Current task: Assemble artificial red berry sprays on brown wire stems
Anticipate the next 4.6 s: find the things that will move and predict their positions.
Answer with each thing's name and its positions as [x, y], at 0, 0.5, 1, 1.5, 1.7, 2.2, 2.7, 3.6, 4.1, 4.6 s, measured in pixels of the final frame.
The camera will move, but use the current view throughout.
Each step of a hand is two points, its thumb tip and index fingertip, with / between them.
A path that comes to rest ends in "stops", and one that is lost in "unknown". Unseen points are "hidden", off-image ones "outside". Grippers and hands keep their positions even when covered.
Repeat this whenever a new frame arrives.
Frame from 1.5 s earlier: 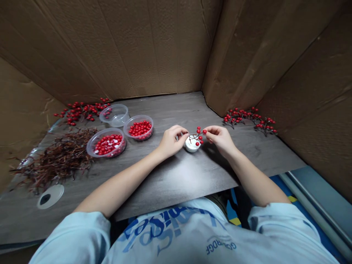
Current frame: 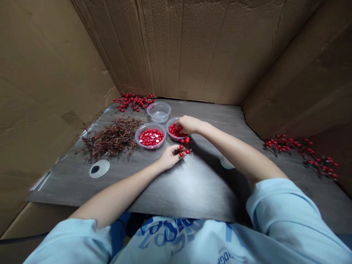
brown wire stem with red berries: [184, 147] [179, 143] [178, 142] [178, 142] [178, 143] [178, 143] [178, 142] [180, 143] stops
red artificial berry: hidden hidden hidden hidden hidden hidden [181, 120] [190, 140] [189, 143] [189, 145]
left hand: [189, 154]/[184, 154] [187, 148]/[183, 148] [185, 147]/[181, 147] [185, 147]/[181, 147] [185, 147]/[181, 147] [185, 147]/[181, 147] [185, 147]/[181, 147] [184, 147]/[181, 149] [185, 149]/[182, 150] [186, 150]/[182, 152]
right hand: [182, 132]/[179, 132] [182, 134]/[180, 136] [177, 134]/[177, 134] [178, 132]/[176, 132] [179, 131]/[176, 132] [173, 127]/[173, 126] [181, 123]/[179, 123] [192, 143]/[186, 139] [194, 145]/[187, 140] [194, 147]/[188, 142]

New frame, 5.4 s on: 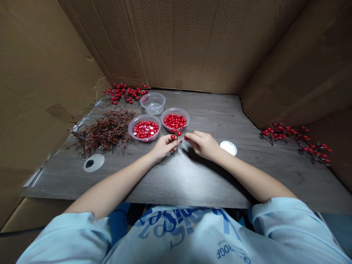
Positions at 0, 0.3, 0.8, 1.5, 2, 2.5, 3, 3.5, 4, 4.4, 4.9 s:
right hand: [191, 141]/[184, 138] [190, 142]/[184, 138] [190, 143]/[184, 141] [188, 143]/[183, 142] [187, 142]/[183, 140] [186, 144]/[183, 143] [185, 145]/[183, 143] [189, 139]/[184, 131] [188, 139]/[188, 136] [188, 140]/[183, 136] [188, 141]/[184, 140]

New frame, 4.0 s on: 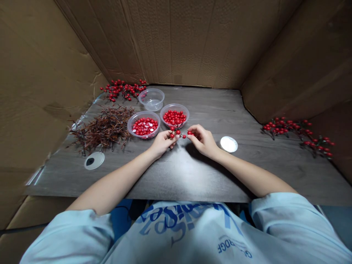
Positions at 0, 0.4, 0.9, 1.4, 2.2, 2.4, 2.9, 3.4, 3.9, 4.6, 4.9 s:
brown wire stem with red berries: [176, 133] [178, 135] [179, 135] [179, 135] [178, 133] [178, 133] [179, 133] [180, 134] [179, 134] [186, 133] [213, 128]
left hand: [181, 136]/[177, 137] [183, 138]/[179, 139] [183, 139]/[178, 140] [184, 139]/[178, 141] [182, 136]/[177, 138] [181, 136]/[176, 138] [183, 136]/[176, 138] [184, 139]/[177, 139] [183, 137]/[178, 139] [185, 139]/[185, 136] [194, 131]/[195, 135]
right hand: [188, 135]/[188, 132] [188, 136]/[183, 132] [188, 137]/[184, 136] [187, 138]/[183, 136] [186, 137]/[189, 131] [183, 146]/[185, 140] [184, 145]/[183, 141] [185, 145]/[180, 142] [182, 146]/[183, 135] [194, 130]/[193, 131] [224, 125]/[222, 126]

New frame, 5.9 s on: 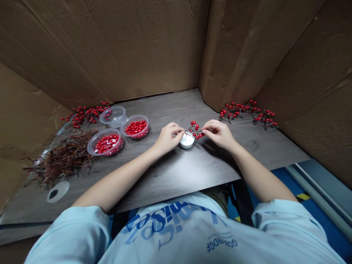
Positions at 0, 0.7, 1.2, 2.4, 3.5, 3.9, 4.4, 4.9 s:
brown wire stem with red berries: [194, 131] [196, 133] [196, 134] [152, 144] [144, 136] [143, 136] stops
red artificial berry: hidden hidden hidden hidden hidden hidden [123, 119] [127, 113]
left hand: [184, 132]/[186, 132] [183, 138]/[187, 138] [186, 139]/[187, 140] [149, 150]/[150, 152] [144, 144]/[145, 145] [144, 144]/[145, 145] [143, 143]/[144, 144] [141, 142]/[143, 143]
right hand: [203, 130]/[202, 131] [205, 130]/[202, 131] [205, 130]/[202, 132] [145, 122]/[145, 124] [135, 130]/[131, 130] [133, 128]/[130, 131] [124, 118]/[126, 121] [127, 113]/[126, 117]

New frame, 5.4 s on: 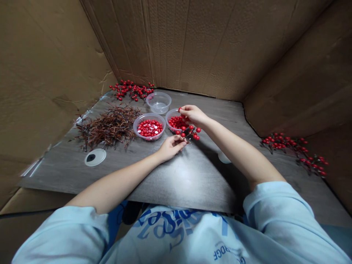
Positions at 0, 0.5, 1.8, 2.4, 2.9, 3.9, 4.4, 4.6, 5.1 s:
red artificial berry: [179, 110] [176, 113] [178, 113] [190, 109] [200, 137] [194, 142] stops
right hand: [180, 110]/[179, 113] [174, 115]/[175, 115] [177, 116]/[177, 116] [192, 106]/[188, 107] [199, 134]/[198, 136] [194, 144]/[192, 144] stops

